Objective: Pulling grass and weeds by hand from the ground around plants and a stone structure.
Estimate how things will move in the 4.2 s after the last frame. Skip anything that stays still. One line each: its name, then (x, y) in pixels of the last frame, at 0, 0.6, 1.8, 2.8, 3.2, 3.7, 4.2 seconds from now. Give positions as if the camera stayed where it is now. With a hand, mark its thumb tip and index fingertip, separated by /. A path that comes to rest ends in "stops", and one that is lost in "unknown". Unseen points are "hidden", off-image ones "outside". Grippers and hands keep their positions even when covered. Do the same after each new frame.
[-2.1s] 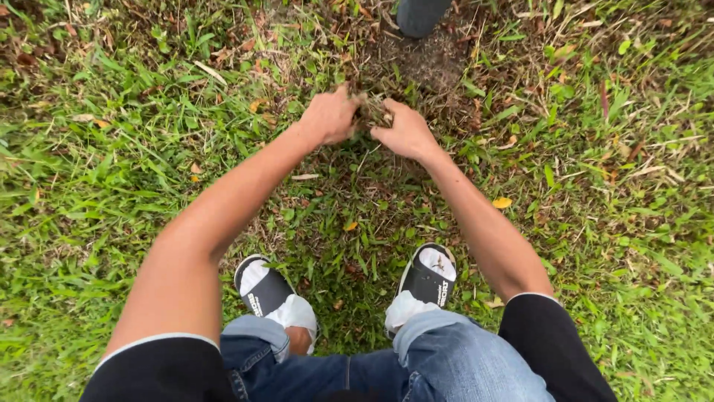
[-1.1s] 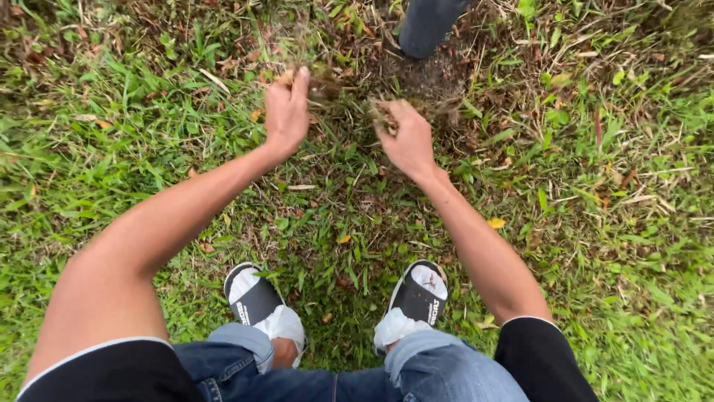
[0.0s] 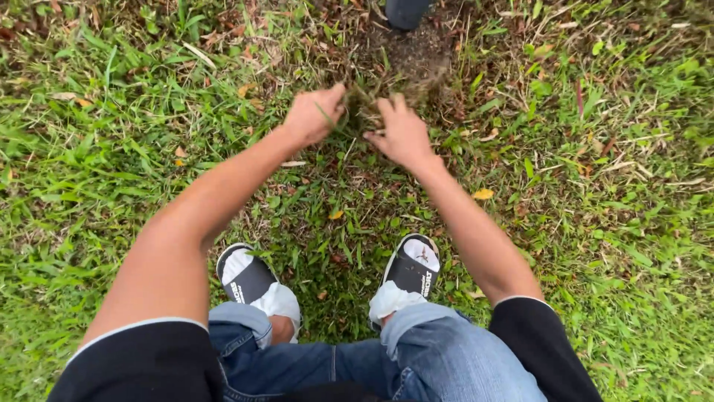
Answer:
clump of dry grass and weeds: (370, 108) (465, 130) (462, 87) (370, 64) (297, 1) (304, 91) (310, 23)
left hand: (344, 102)/(338, 98) (369, 122)/(357, 107) (312, 56)/(308, 55) (307, 60)/(310, 64) (239, 3)/outside (295, 21)/outside (270, 20)/(279, 27)
right hand: (373, 129)/(380, 110) (447, 124)/(459, 124) (418, 113)/(428, 104) (382, 94)/(387, 60) (328, 27)/outside (315, 108)/(309, 99) (330, 45)/(332, 12)

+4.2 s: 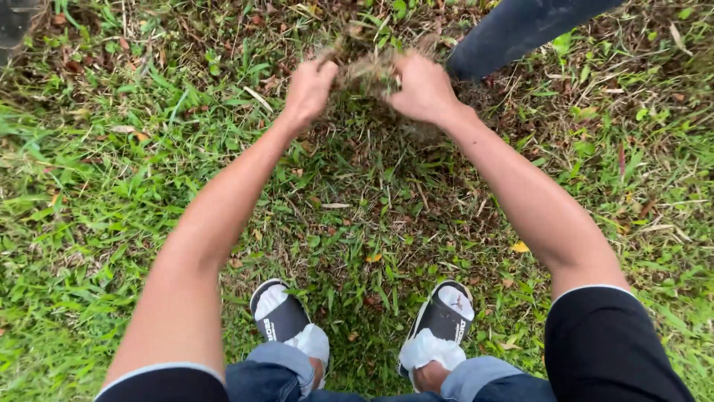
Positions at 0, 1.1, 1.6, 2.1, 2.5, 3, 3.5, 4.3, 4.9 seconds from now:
clump of dry grass and weeds: (374, 74) (434, 8) (393, 35) (346, 163) (412, 112) (360, 93) (399, 179) (424, 136) (487, 146)
left hand: (335, 67)/(341, 73) (309, 13)/(318, 20) (328, 27)/(328, 44) (372, 57)/(367, 43) (377, 94)/(377, 85) (345, 97)/(342, 88) (368, 126)/(376, 102) (397, 135)/(388, 124) (433, 168)/(433, 139)
right hand: (392, 95)/(396, 64) (409, 28)/outside (410, 54)/(412, 52) (344, 184)/(355, 163) (443, 136)/(437, 121) (402, 131)/(376, 87) (428, 194)/(423, 183) (454, 157)/(456, 155) (486, 150)/(477, 157)

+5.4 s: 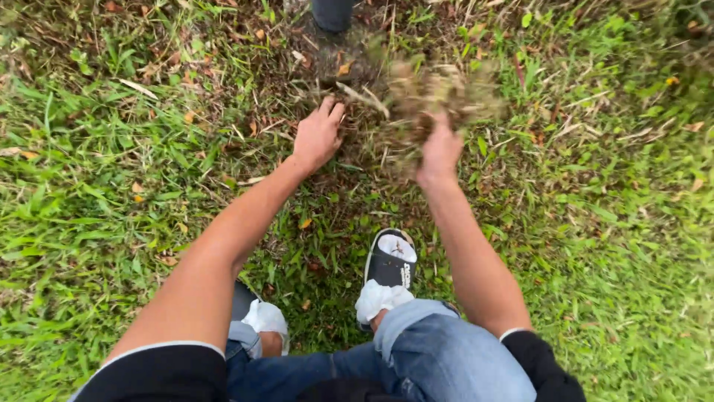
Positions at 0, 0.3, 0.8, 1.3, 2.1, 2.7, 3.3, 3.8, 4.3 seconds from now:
clump of dry grass and weeds: (437, 98) (473, 93) (338, 105) (499, 41) (451, 30) (418, 101) (383, 99) (370, 109) (443, 96)
left hand: (335, 133)/(340, 113) (323, 116)/(320, 106) (288, 105)/(288, 110) (351, 117)/(349, 124) (369, 105)/(368, 109) (374, 131)/(392, 100) (361, 90)/(347, 82) (337, 78)/(330, 80) (426, 84)/(414, 74)
right hand: (435, 110)/(440, 115) (449, 105)/(472, 104) (364, 127)/(361, 98) (478, 46)/(479, 45) (429, 51)/(432, 50) (411, 113)/(411, 105) (368, 129)/(391, 98) (418, 105)/(430, 78) (417, 114)/(437, 104)

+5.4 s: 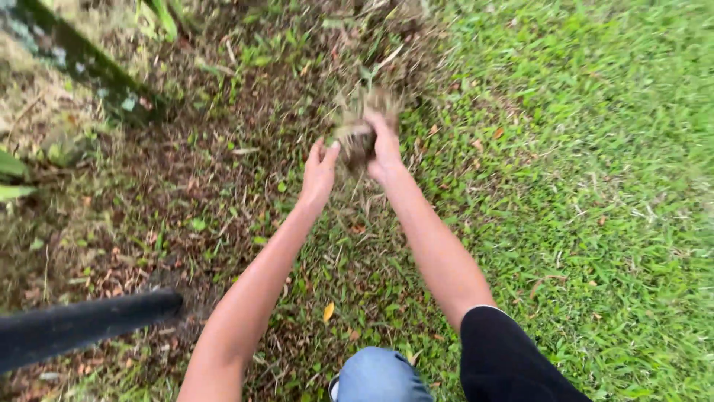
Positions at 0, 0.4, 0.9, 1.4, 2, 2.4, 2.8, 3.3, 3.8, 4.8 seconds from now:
small tuft of green grass and weeds: hidden hidden hidden hidden hidden (238, 275) (250, 295) (245, 296) (283, 281) (240, 367)
left hand: (335, 148)/(326, 142) (342, 143)/(313, 127) (274, 256)/(258, 241) (230, 318)/(227, 308) (197, 333)/(196, 323) (212, 333)/(206, 324) (246, 333)/(231, 323) (242, 339)/(235, 337) (252, 336)/(235, 331) (215, 368)/(218, 377)
right hand: (371, 115)/(360, 117) (380, 135)/(394, 132) (268, 238)/(268, 224) (180, 260)/(184, 244) (202, 257)/(209, 256) (248, 262)/(247, 271) (257, 278)/(249, 284) (239, 308)/(254, 299) (280, 267)/(278, 275) (249, 386)/(243, 358)

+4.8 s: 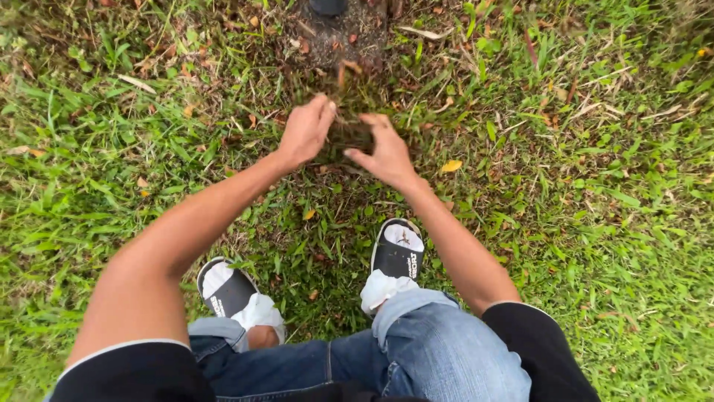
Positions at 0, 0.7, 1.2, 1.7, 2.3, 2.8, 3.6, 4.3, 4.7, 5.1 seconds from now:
small tuft of green grass and weeds: (355, 128) (419, 100) (287, 118) (338, 123) (272, 76) (291, 70) outside outside outside (245, 6)
left hand: (334, 105)/(326, 116) (310, 125)/(305, 101) (252, 63)/(255, 82) (248, 69)/(252, 83) (196, 8)/(204, 33) (234, 28)/(220, 25) (186, 15)/(191, 36) outside/(178, 10) outside outside/(165, 22)
right hand: (349, 152)/(363, 122) (405, 100)/(400, 104) (289, 135)/(299, 139) (345, 126)/(346, 148) (256, 98)/(267, 69) (288, 79)/(295, 102) outside/(274, 9) outside outside/(250, 1) (253, 35)/(264, 12)

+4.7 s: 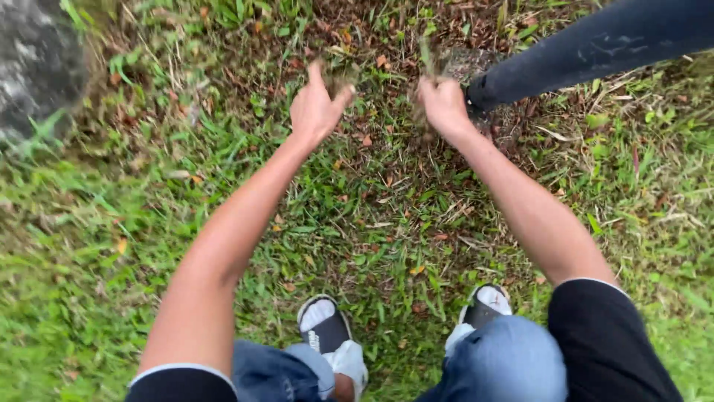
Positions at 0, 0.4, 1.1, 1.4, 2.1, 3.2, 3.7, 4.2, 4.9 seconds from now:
small tuft of green grass and weeds: (427, 80) (443, 108) (363, 41) (421, 27) (414, 47) (368, 11) (390, 96) (378, 46) (391, 103)
left hand: (344, 80)/(321, 68) (361, 83)/(354, 99) (319, 56)/(318, 67) (332, 33)/(319, 37) (360, 36)/(346, 19) (331, 14)/outside (337, 15)/(333, 7) (357, 50)/(351, 57) (376, 78)/(370, 76)
right hand: (426, 77)/(424, 93) (444, 131)/(456, 115) (369, 59)/(371, 54) (412, 31)/(411, 45) (409, 59)/(415, 63) (368, 34)/(386, 15) (384, 93)/(382, 97) (399, 56)/(394, 58) (403, 125)/(404, 115)

